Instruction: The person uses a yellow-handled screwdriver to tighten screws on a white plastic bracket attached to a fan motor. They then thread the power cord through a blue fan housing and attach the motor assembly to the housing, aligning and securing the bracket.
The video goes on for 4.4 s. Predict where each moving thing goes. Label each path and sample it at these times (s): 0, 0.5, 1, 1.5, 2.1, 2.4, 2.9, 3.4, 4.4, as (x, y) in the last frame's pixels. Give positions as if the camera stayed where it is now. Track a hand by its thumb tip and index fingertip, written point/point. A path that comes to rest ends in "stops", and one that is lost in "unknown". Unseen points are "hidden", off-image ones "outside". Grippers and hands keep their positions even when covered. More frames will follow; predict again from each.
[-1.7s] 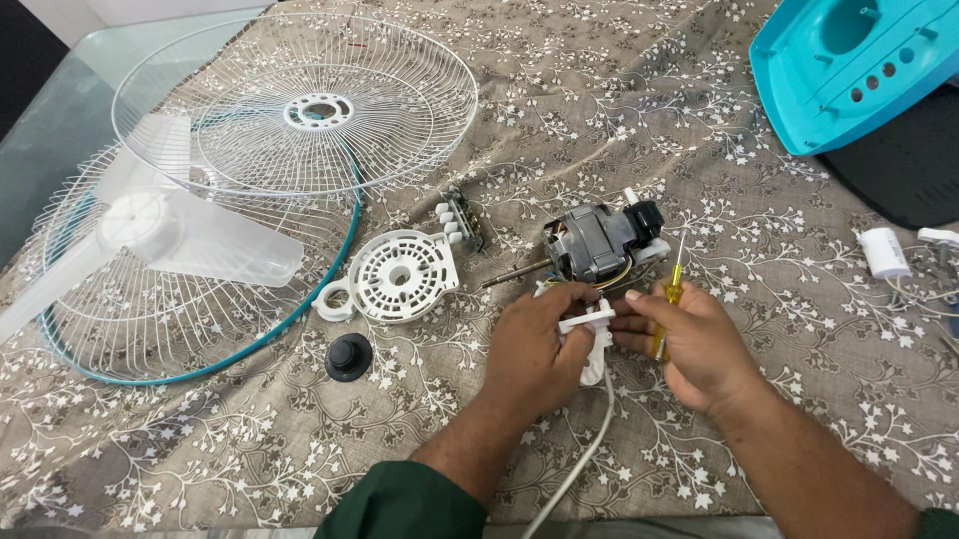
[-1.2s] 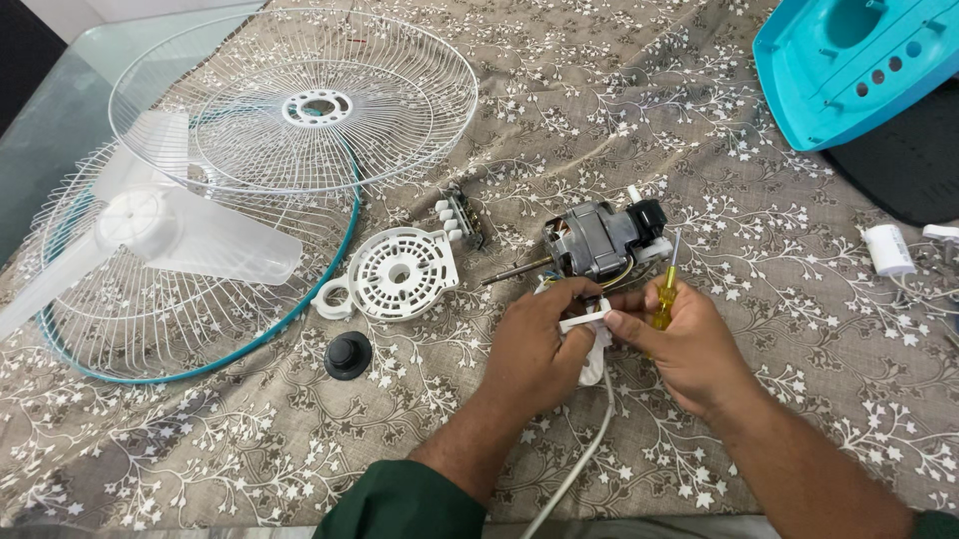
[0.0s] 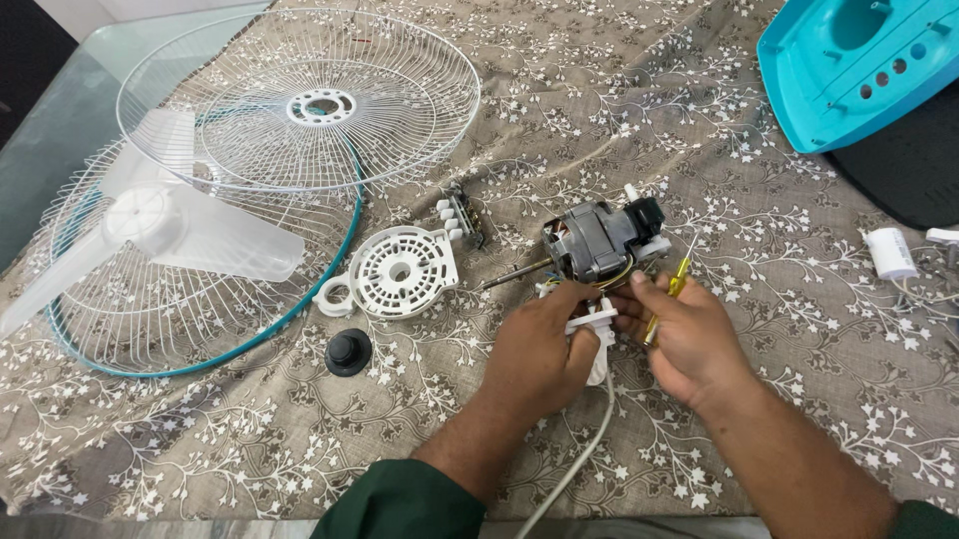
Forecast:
yellow-handled screwdriver: (676, 286) (670, 282) (670, 282) (667, 281) (667, 283) (667, 283) (667, 280) (669, 284) (631, 323)
left hand: (586, 329)/(594, 292) (587, 329)/(601, 284) (587, 329)/(592, 292) (584, 331)/(598, 285) (586, 331)/(601, 290) (583, 332)/(589, 294) (584, 333)/(584, 304) (598, 320)/(574, 306) (639, 366)/(614, 312)
right hand: (640, 277)/(640, 279) (628, 279)/(649, 281) (627, 283)/(644, 280) (627, 282)/(644, 281) (626, 283)/(635, 279) (626, 285)/(642, 283) (626, 283)/(644, 281) (629, 285)/(645, 285) (656, 296)/(641, 303)

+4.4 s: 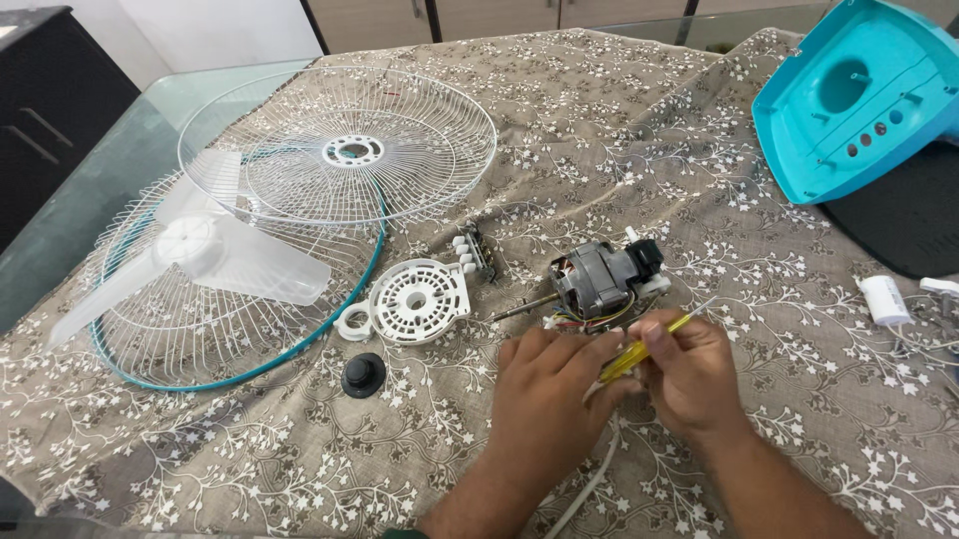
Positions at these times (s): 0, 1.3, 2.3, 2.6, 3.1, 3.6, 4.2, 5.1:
yellow-handled screwdriver: (635, 353) (559, 306) (568, 313) (556, 303) (615, 323) (706, 264) (665, 274) (642, 268)
left hand: (640, 390)/(616, 337) (592, 378)/(563, 344) (570, 337)/(552, 342) (548, 325)/(536, 318) (617, 343)/(589, 324) (589, 357)/(579, 337) (577, 369)/(592, 330) (575, 367)/(594, 332)
right hand: (659, 328)/(645, 334) (624, 369)/(607, 327) (615, 357)/(611, 323) (618, 362)/(614, 330) (628, 353)/(651, 303) (692, 273)/(677, 268) (650, 285)/(714, 215) (621, 284)/(673, 216)

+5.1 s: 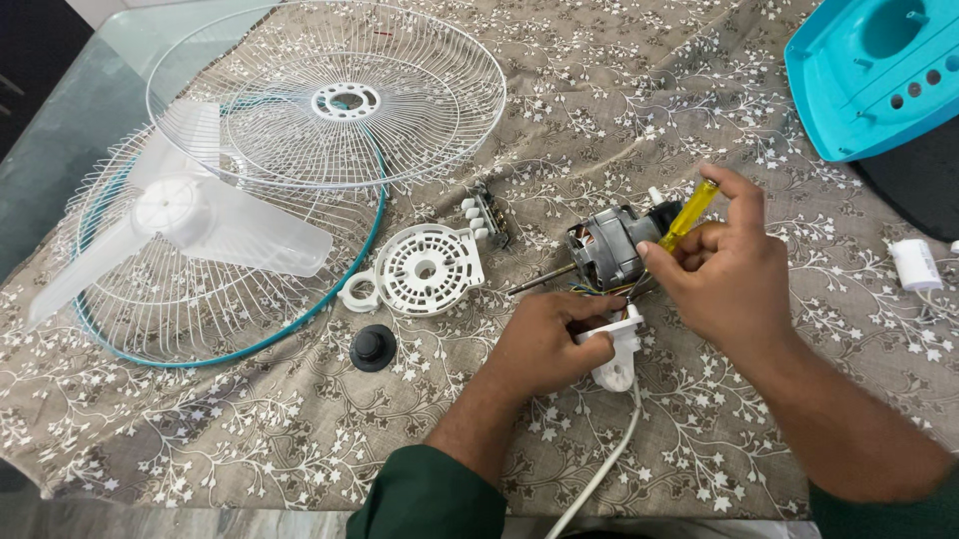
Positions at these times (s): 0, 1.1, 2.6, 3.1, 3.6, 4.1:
right hand: (651, 251)/(712, 175) (647, 224)/(661, 175) (655, 213)/(689, 161) (649, 231)/(683, 154) stops

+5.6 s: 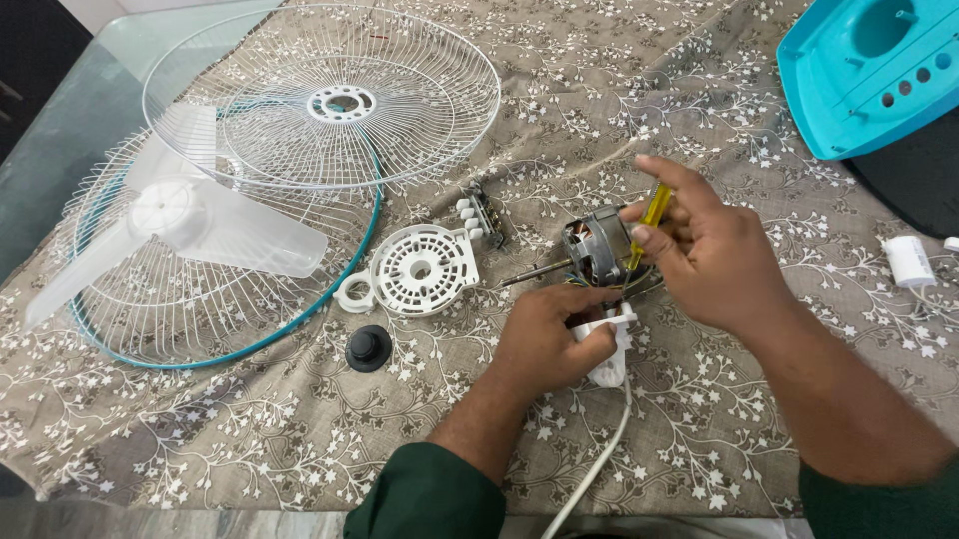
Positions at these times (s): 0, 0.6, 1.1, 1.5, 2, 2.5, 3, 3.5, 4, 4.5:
yellow-handled screwdriver: (644, 237) (641, 238) (651, 238) (652, 236) (668, 238) (657, 242) (652, 239) (646, 238) (649, 247) (646, 246)
right hand: (638, 231)/(644, 159) (632, 239)/(653, 159) (631, 229)/(664, 173) (631, 224)/(667, 172) (642, 221)/(700, 173) (632, 241)/(676, 180) (629, 223)/(660, 175) (641, 227)/(652, 174) (624, 231)/(658, 188) (632, 236)/(642, 178)

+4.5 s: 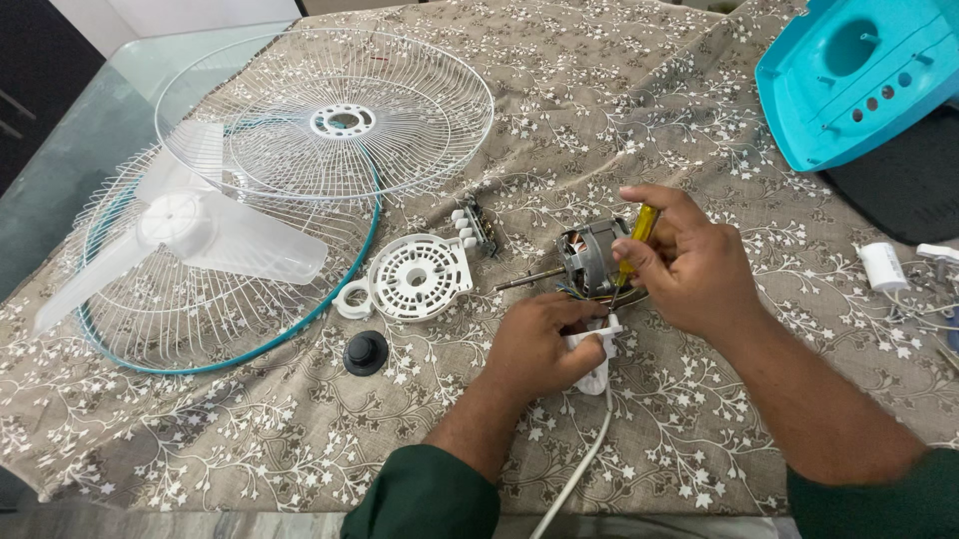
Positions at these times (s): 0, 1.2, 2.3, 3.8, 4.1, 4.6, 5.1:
yellow-handled screwdriver: (631, 255) (634, 261) (654, 252) (647, 253) (645, 250) (643, 250) (626, 254)
right hand: (617, 245)/(626, 191) (604, 255)/(630, 208) (624, 226)/(672, 197) (648, 245)/(668, 188) (648, 240)/(667, 185) (640, 243)/(660, 185) (620, 253)/(626, 190)

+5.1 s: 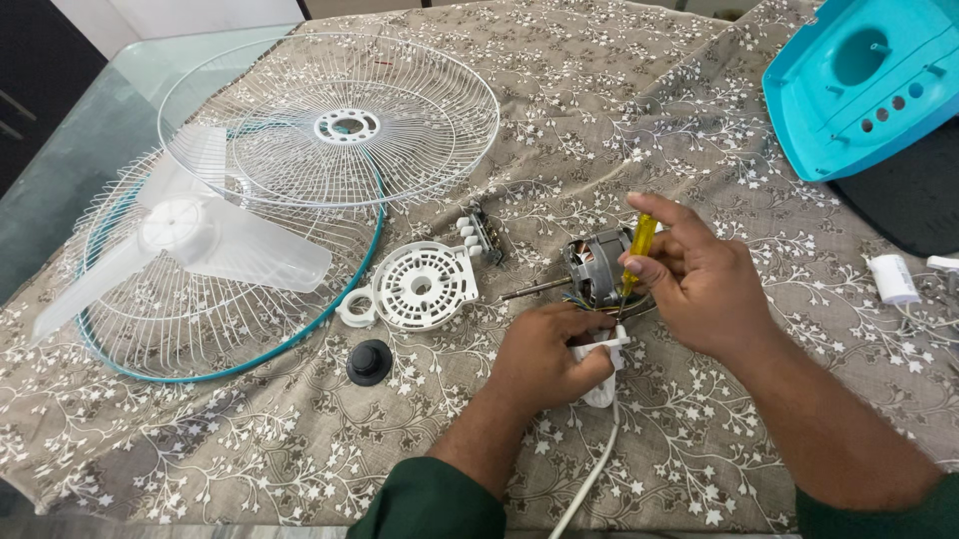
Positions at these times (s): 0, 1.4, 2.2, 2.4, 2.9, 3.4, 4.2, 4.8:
yellow-handled screwdriver: (634, 264) (726, 300) (727, 297) (727, 294) (730, 293) (751, 277) (722, 271) (651, 284)
fan motor with white bracket and cord: (607, 269) (626, 269) (614, 279) (618, 286) (615, 295) (550, 294) (563, 326) (584, 337)
left hand: (603, 357)/(610, 323) (599, 282)/(556, 219) (621, 264)/(597, 234) (624, 266)/(599, 276) (620, 277)/(593, 284) (531, 279)/(532, 280) (583, 329)/(531, 327) (578, 365)/(561, 368)
right hand: (628, 263)/(635, 199) (736, 276)/(752, 246) (732, 272)/(749, 242) (735, 269)/(750, 241) (741, 272)/(753, 246) (776, 272)/(780, 261) (741, 277)/(738, 271) (660, 312)/(650, 294)

